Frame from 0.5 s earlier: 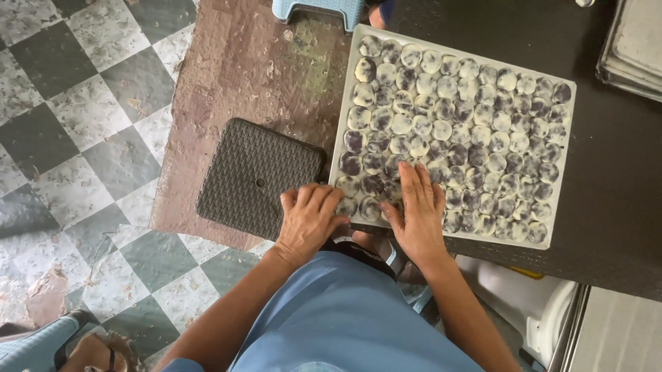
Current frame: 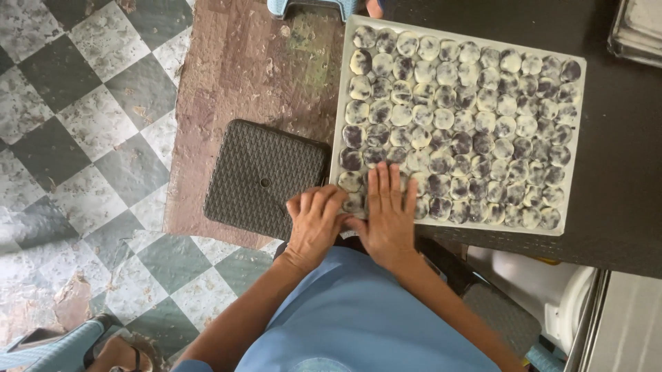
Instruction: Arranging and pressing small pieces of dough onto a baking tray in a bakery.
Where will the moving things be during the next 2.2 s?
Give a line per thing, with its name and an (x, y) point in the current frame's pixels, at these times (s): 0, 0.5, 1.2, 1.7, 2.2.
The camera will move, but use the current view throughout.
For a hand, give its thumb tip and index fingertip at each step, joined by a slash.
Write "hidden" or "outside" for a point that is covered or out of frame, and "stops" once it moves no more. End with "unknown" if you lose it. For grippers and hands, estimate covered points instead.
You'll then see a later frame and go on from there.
left hand: (353, 214)/(346, 195) (321, 177)/(330, 163) (322, 133)/(320, 115) (332, 148)/(329, 134) (317, 154)/(310, 140)
right hand: (349, 216)/(376, 168) (316, 225)/(347, 166) (320, 140)/(352, 85) (324, 80)/(357, 31) (444, 100)/(472, 54)

